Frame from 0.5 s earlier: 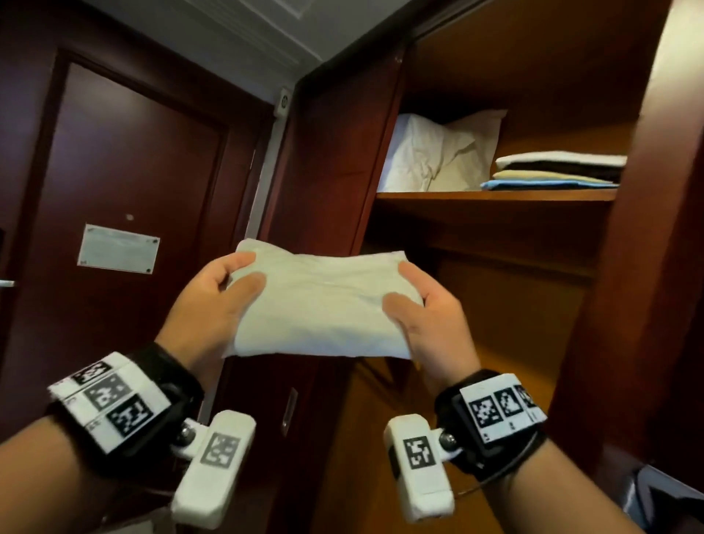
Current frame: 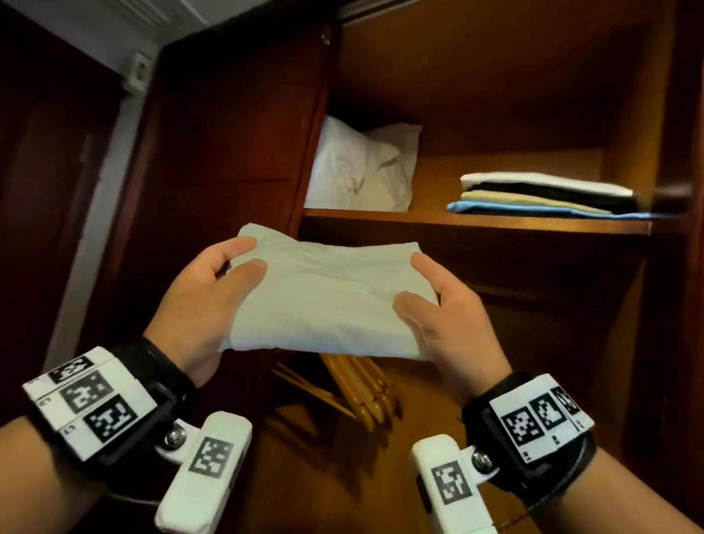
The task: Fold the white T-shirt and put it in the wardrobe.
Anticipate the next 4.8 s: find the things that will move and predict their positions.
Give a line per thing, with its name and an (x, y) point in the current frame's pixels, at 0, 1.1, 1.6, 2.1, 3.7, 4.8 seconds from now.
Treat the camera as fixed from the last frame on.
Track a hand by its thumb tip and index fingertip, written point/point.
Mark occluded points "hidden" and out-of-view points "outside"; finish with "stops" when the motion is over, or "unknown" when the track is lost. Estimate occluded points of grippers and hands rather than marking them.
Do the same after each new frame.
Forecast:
folded white T-shirt: (328, 295) (475, 170) (499, 165) (520, 161) (508, 167) (498, 173)
left hand: (260, 259)/(254, 239) (429, 153)/(428, 143) unknown
right hand: (399, 296)/(415, 250) (543, 156)/(548, 134) unknown

